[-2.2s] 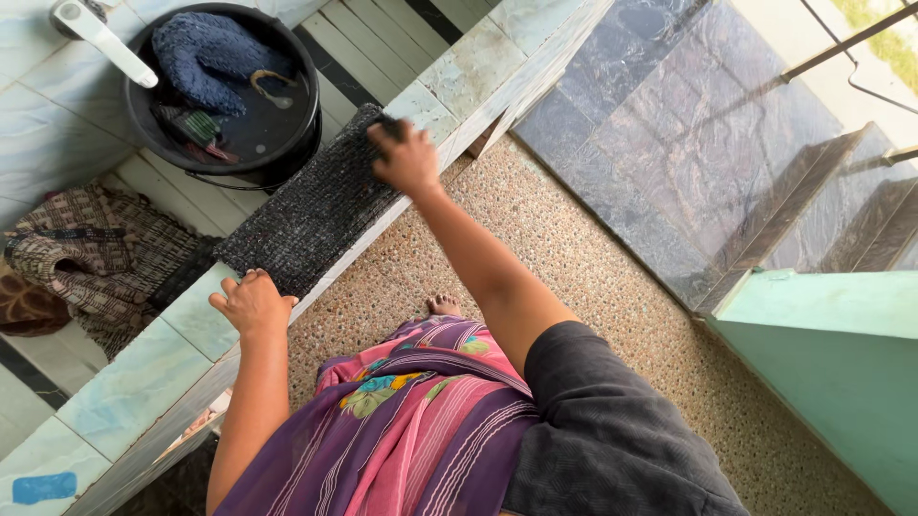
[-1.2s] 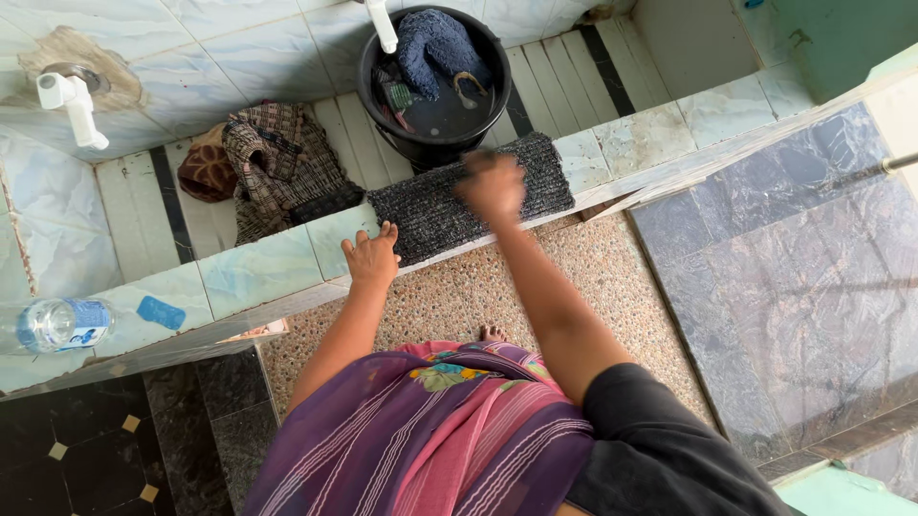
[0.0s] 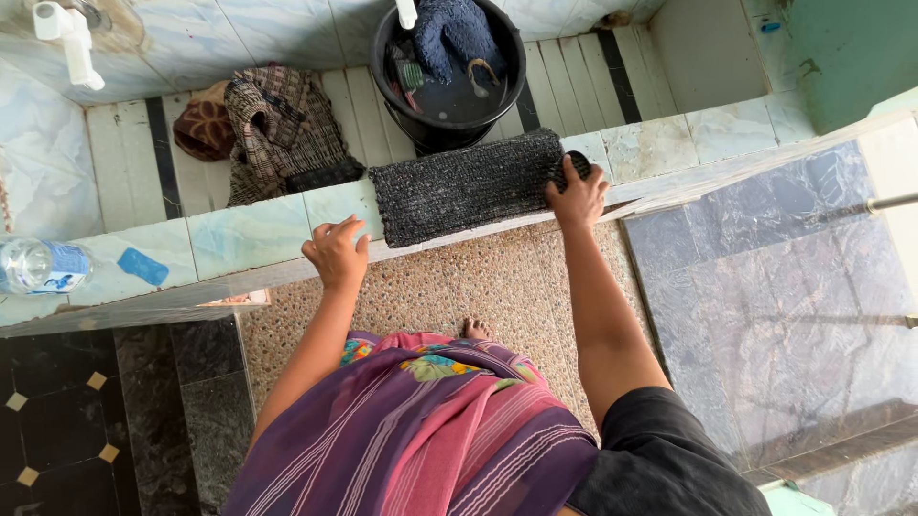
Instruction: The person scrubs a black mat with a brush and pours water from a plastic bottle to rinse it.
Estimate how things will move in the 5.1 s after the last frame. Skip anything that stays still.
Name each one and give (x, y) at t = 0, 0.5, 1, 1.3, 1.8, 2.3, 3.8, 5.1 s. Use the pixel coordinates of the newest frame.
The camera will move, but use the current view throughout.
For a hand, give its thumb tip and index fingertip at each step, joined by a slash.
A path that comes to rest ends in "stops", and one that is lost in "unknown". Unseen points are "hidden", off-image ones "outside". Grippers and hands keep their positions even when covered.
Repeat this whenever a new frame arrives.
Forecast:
black scrub brush: (571, 169) (431, 209) (399, 226) (524, 179) (386, 209) (443, 170) (402, 209) (491, 192)
left hand: (367, 240)/(361, 225) (376, 239)/(373, 223) (375, 245)/(379, 233) (350, 249)/(359, 247) (363, 249)/(362, 237) (357, 246)/(353, 231) (366, 239)/(360, 233) (369, 250)/(358, 236)
right hand: (548, 186)/(565, 158) (439, 233)/(421, 206) (405, 246)/(396, 212) (500, 206)/(506, 170) (393, 230)/(388, 193) (445, 192)/(459, 158) (410, 226)/(403, 198) (480, 213)/(486, 183)

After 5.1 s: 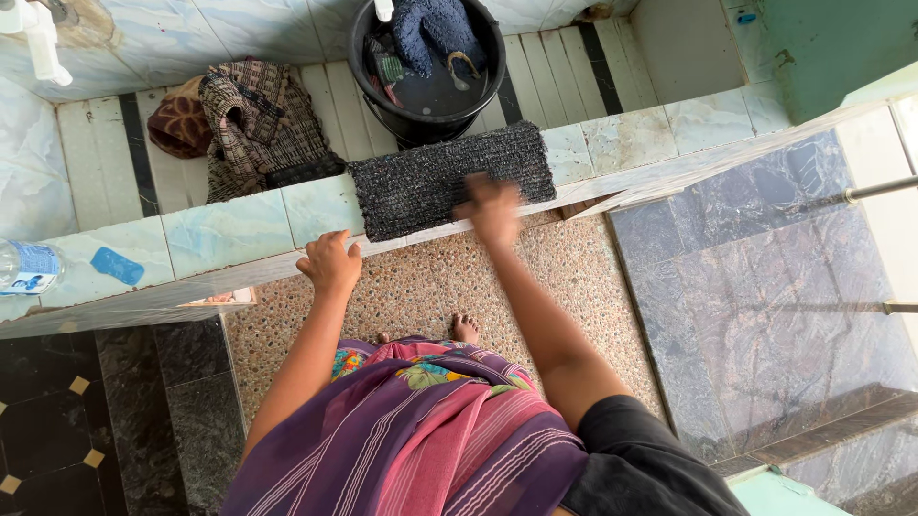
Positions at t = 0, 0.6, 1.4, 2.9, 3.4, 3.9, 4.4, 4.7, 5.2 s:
black scrub brush: (478, 191) (547, 170) (470, 165) (430, 181) (552, 178) (467, 204) (549, 211) (544, 214) (569, 165)
left hand: (356, 249)/(345, 235) (351, 252)/(339, 238) (340, 248)/(327, 233) (350, 247)/(339, 233) (356, 244)/(347, 227) (358, 247)/(346, 230) (371, 233)/(357, 228) (381, 230)/(364, 222) (346, 171)/(337, 165)
right hand: (467, 212)/(473, 182) (518, 193)/(543, 165) (453, 194)/(465, 158) (421, 203)/(458, 169) (527, 197)/(541, 165) (461, 230)/(455, 197) (549, 207)/(558, 188) (536, 214)/(548, 185) (558, 173)/(575, 131)

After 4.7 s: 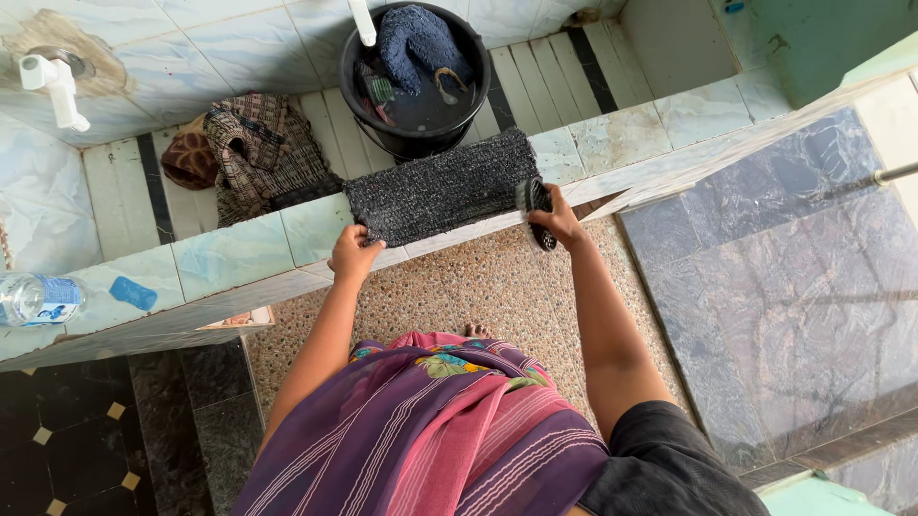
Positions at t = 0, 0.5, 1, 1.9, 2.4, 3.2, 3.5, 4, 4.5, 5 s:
black speckled mat: (443, 188) (433, 174) (432, 212) (427, 184) (427, 180) (401, 100) (414, 99) (433, 162) (430, 189) (412, 117)
black scrub brush: (539, 214) (555, 163) (567, 219) (541, 189) (533, 202) (551, 36) (567, 59) (565, 190) (556, 201) (546, 71)
left hand: (381, 241)/(366, 235) (340, 185)/(332, 181) (355, 241)/(350, 233) (347, 217)/(340, 226) (356, 215)/(343, 206) (287, 78)/(255, 41) (298, 111)/(285, 78) (352, 226)/(343, 207) (358, 230)/(350, 235) (300, 103)/(295, 100)
right hand: (531, 214)/(542, 186) (544, 172)/(559, 129) (565, 218)/(569, 172) (544, 183)/(543, 159) (532, 192)/(531, 165) (553, 13)/outside (569, 62)/(574, 0) (569, 188)/(567, 141) (552, 186)/(536, 171) (547, 70)/(550, 22)

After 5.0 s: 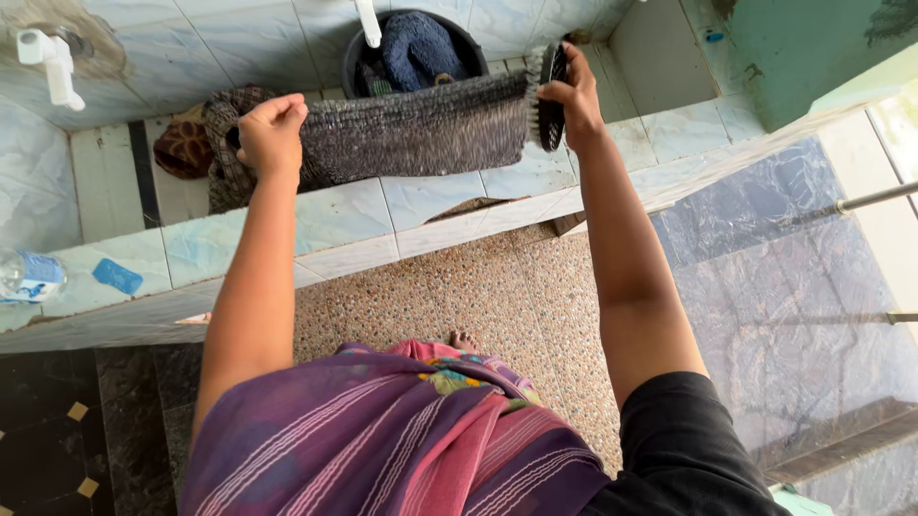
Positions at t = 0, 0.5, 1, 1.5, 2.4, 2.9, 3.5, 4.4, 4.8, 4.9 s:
black speckled mat: (417, 132) (436, 191) (436, 202) stops
black scrub brush: (548, 96) (543, 219) (437, 198) (519, 193) (451, 215) (493, 201) (410, 215) (527, 169) (369, 232) (438, 201)
left hand: (307, 112)/(302, 108) (366, 251)/(366, 241) (370, 256)/(363, 238) (368, 259)/(359, 243) (362, 273)/(351, 201) (364, 275)/(351, 209) (361, 271)/(343, 209) (372, 268)/(347, 216) (365, 267)/(315, 216) (372, 268)/(321, 214)
right hand: (548, 95)/(553, 51) (538, 220)/(542, 185) (423, 216)/(435, 185) (499, 210)/(508, 188) (433, 227)/(452, 208) (462, 219)/(472, 190) (405, 249)/(408, 211) (500, 195)/(510, 162) (373, 261)/(361, 227) (430, 232)/(424, 197)

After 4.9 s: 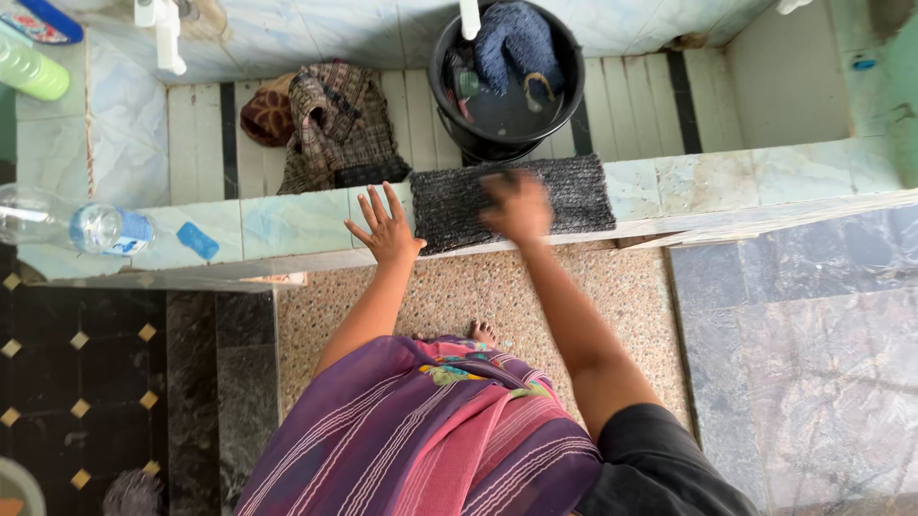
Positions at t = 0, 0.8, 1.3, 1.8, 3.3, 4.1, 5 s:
black scrub brush: (502, 188) (573, 189) (480, 203) (476, 217) (451, 197) (494, 173) (458, 229)
left hand: (424, 245)/(383, 185) (428, 236)/(412, 168) (415, 228)/(413, 175) (420, 235)/(421, 189) (426, 244)/(420, 191) (436, 240)/(375, 195) (422, 243)/(389, 197)
right hand: (489, 218)/(488, 182) (549, 206)/(562, 174) (474, 233)/(474, 196) (462, 239)/(471, 200) (458, 224)/(454, 189) (496, 205)/(477, 174) (476, 257)/(451, 228)

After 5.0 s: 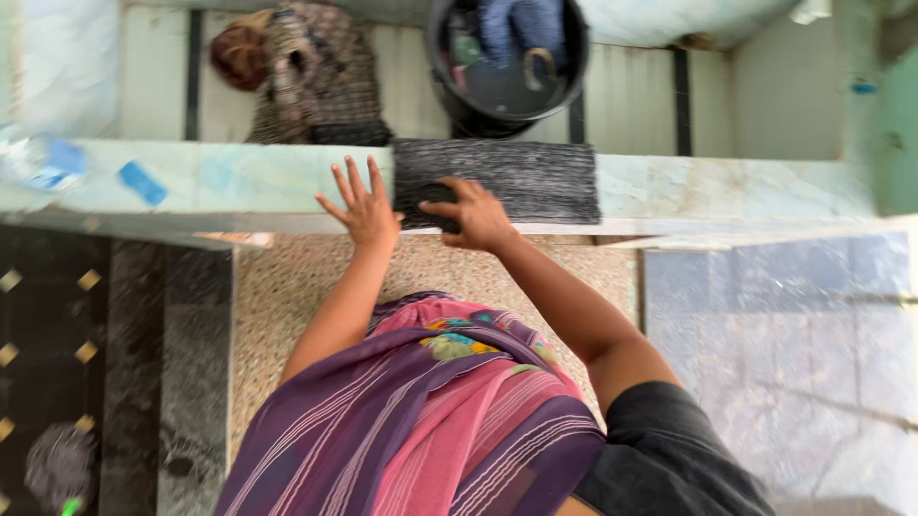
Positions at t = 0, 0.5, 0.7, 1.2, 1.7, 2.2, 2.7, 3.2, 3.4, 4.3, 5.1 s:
black scrub brush: (438, 204) (465, 190) (528, 188) (465, 192) (538, 174) (577, 149) (538, 149) (435, 184) (589, 170) (596, 186) (500, 169)
left hand: (398, 215)/(367, 161) (413, 187)/(416, 174) (421, 195)/(422, 195) (421, 209)/(420, 200) (430, 203)/(432, 194) (413, 191)/(412, 189) (427, 201)/(421, 191) (422, 175)/(421, 165) (410, 198)/(412, 169) (410, 210)/(404, 182) (406, 204)/(404, 185)
right hand: (453, 235)/(431, 202) (459, 217)/(464, 177) (506, 208)/(512, 175) (472, 216)/(469, 181) (514, 193)/(528, 156) (547, 170)/(566, 140) (519, 175)/(521, 144) (432, 209)/(434, 174) (557, 191)/(570, 163) (565, 200)/(590, 178) (491, 188)/(507, 159)

